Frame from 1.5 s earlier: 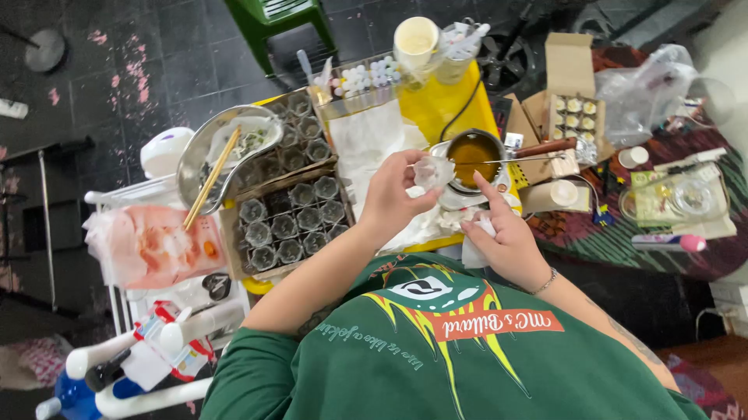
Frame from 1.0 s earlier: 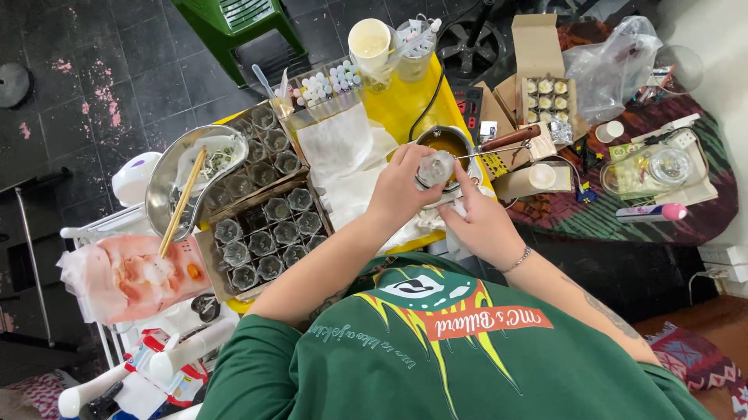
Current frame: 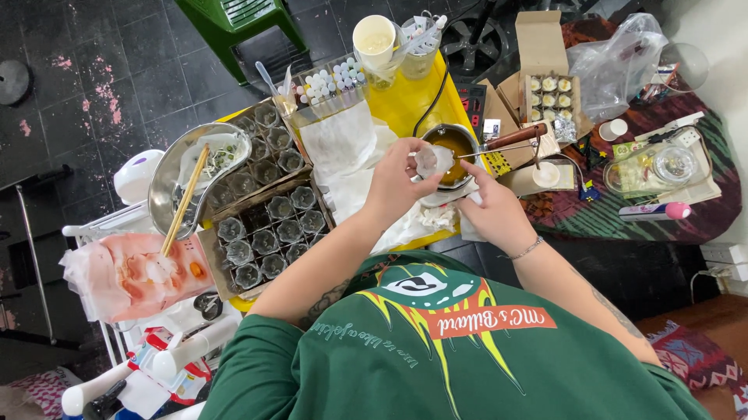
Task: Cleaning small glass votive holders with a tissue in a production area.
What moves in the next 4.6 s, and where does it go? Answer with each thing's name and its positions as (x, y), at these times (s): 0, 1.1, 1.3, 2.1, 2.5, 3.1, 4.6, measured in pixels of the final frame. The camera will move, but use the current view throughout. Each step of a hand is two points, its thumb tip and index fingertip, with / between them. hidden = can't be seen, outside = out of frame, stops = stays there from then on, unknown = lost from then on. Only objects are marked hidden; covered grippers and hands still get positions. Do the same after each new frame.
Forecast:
small glass votive holder: (434, 161) (433, 171) (435, 175) (429, 164) (427, 167) (420, 170) (431, 185)
white tissue: (470, 219) (461, 221) (462, 223) (480, 229) (476, 226) (487, 231) (476, 243)
left hand: (440, 177)/(425, 148) (439, 188)/(429, 156) (442, 193)/(435, 160) (427, 173)/(416, 156) (422, 171)/(414, 158) (409, 170)/(409, 159) (428, 200)/(419, 170)
right hand: (459, 202)/(463, 164) (449, 207)/(456, 158) (452, 207)/(458, 160) (473, 215)/(475, 165) (475, 220)/(472, 174) (478, 202)/(480, 156) (461, 218)/(447, 168)

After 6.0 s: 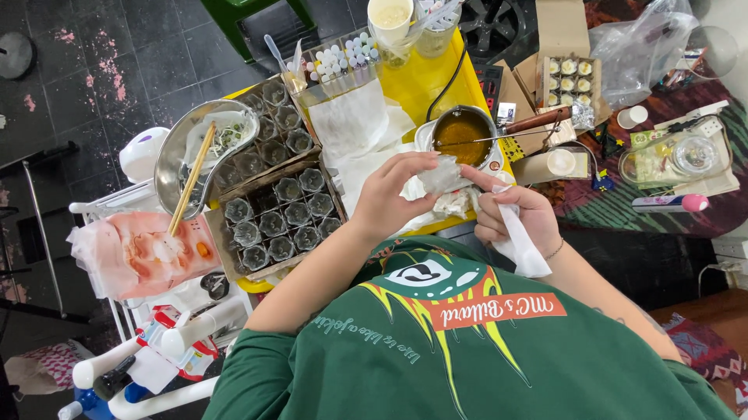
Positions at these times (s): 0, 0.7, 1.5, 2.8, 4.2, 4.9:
small glass votive holder: (441, 176) (442, 177) (437, 174) (444, 174) (440, 169) (431, 165)
white tissue: (518, 236) (496, 238) (500, 238) (491, 239) (489, 231) (474, 230)
left hand: (434, 197)/(434, 166) (437, 199)/(435, 166) (434, 196)/(417, 164) (451, 193)/(428, 164) (443, 191)/(423, 168) (439, 184)/(415, 163)
right hand: (502, 194)/(463, 170) (476, 207)/(461, 162) (493, 205)/(470, 164) (476, 203)/(463, 161) (481, 201)/(459, 162) (461, 215)/(454, 161)

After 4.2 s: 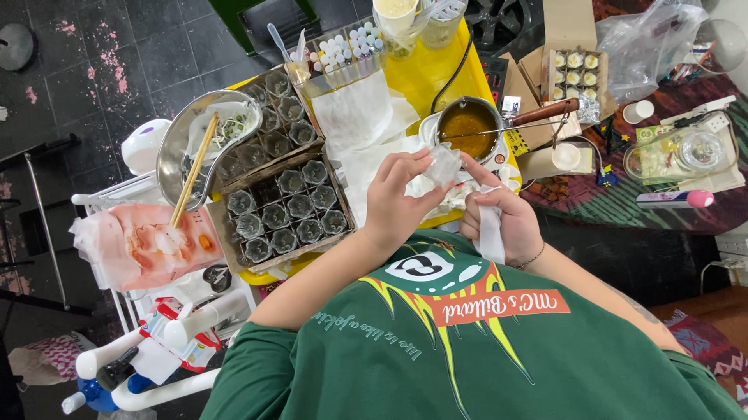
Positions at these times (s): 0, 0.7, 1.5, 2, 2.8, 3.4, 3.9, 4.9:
small glass votive holder: (442, 165) (433, 160) (408, 173) (411, 183) (407, 195) (368, 194) (374, 202) (386, 195)
white tissue: (491, 228) (476, 226) (494, 229) (497, 225) (468, 184) (381, 174) (422, 174) (414, 198)
left hand: (444, 187)/(424, 163) (440, 180)/(417, 158) (391, 165)/(407, 161) (392, 174)/(410, 168) (390, 198)/(396, 183) (363, 191)/(355, 182) (349, 196)/(379, 189) (376, 198)/(378, 185)
right hand: (483, 196)/(461, 157) (463, 210)/(456, 156) (488, 198)/(486, 156) (489, 191)/(489, 142) (487, 138)/(477, 117) (392, 198)/(378, 160) (446, 156)/(451, 116) (419, 199)/(409, 193)

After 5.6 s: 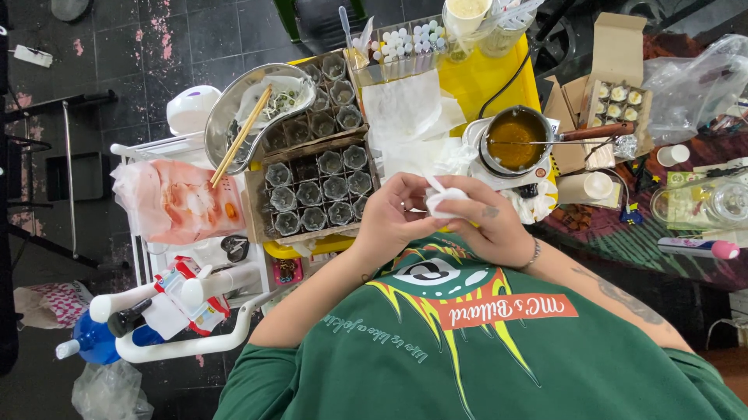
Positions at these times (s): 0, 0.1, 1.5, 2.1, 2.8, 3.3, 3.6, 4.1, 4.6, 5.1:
white tissue: (445, 201) (443, 192) (447, 195) (466, 205) (453, 197) (463, 192) (457, 197) (469, 195) (471, 196) (457, 204)
left hand: (439, 220)/(430, 186) (444, 227)/(424, 171) (442, 227)/(428, 181) (446, 235)/(404, 152) (428, 221)/(427, 167) (446, 226)/(416, 157) (444, 223)/(413, 157) (445, 227)/(422, 165) (448, 236)/(407, 160) (439, 229)/(398, 148)
right hand: (451, 219)/(443, 201) (453, 209)/(439, 189) (456, 208)/(446, 196) (460, 230)/(463, 220) (471, 188)/(444, 177) (470, 199)/(456, 178) (455, 223)/(451, 211) (471, 205)/(471, 193) (473, 213)/(474, 185) (451, 228)/(449, 216)

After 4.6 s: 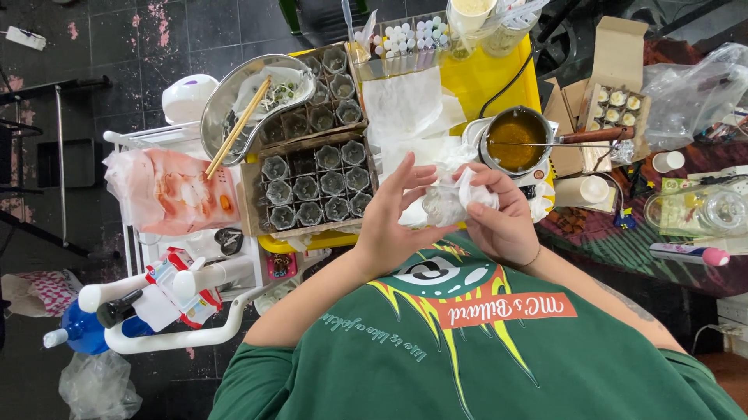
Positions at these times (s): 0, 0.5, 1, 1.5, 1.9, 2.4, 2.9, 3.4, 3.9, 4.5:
small glass votive holder: (443, 204) (436, 206) (431, 208) (423, 202) (405, 201) (329, 170) (307, 167) stops
white tissue: (473, 194) (459, 201) (451, 190) (457, 200) (440, 204) (454, 206) (466, 205) (432, 195) (433, 207) (469, 175)
left hand: (449, 232)/(411, 155) (441, 225)/(401, 142) (441, 232)/(381, 142) (429, 224)/(358, 144) (414, 221)/(352, 149) (343, 173)/(292, 140) (323, 170)/(287, 138) (427, 208)/(435, 171) (427, 222)/(427, 219) (337, 200)/(337, 200)
right hand: (474, 210)/(476, 182) (453, 225)/(451, 213) (447, 207)/(435, 188) (465, 193)/(456, 183) (460, 171)/(423, 175) (456, 185)/(450, 189) (467, 183)/(456, 187) (453, 171)/(433, 170) (440, 193)/(420, 188) (505, 164)/(449, 161)

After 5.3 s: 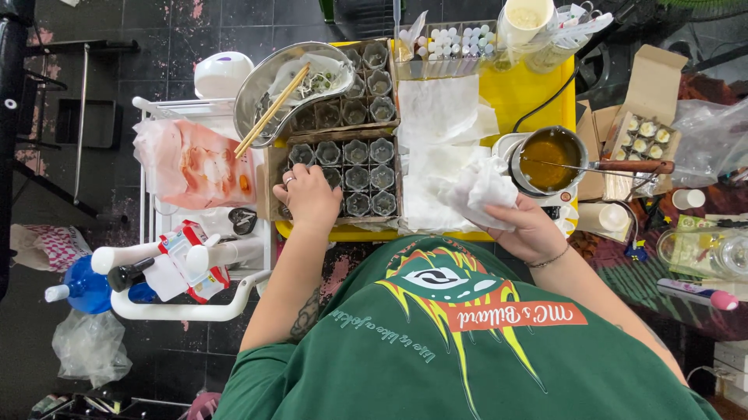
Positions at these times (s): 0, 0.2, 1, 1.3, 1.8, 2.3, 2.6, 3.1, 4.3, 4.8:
white tissue: (485, 194) (491, 192) (481, 183) (471, 188) (491, 210) (513, 219) (518, 215) (532, 213) (543, 218) (534, 222)
small glass votive holder: (330, 177) (330, 176) (369, 174) (425, 185) (465, 176) (541, 155) (552, 157) (563, 160) (552, 160) (541, 153)
left hand: (338, 191)/(316, 177) (339, 190)/(315, 180) (358, 186)/(353, 169) (398, 192)/(419, 172) (452, 193)/(446, 170) (523, 170)/(508, 143) (528, 174)/(516, 144) (526, 185)/(524, 150) (518, 177)/(511, 152) (501, 146)/(506, 150)
right hand: (489, 207)/(475, 179) (498, 217)/(480, 173) (477, 200)/(470, 180) (475, 197)/(462, 180) (496, 219)/(490, 183) (512, 221)/(546, 163) (518, 211)/(553, 160) (530, 207)/(550, 168) (540, 211)/(554, 166) (534, 228)/(551, 177)

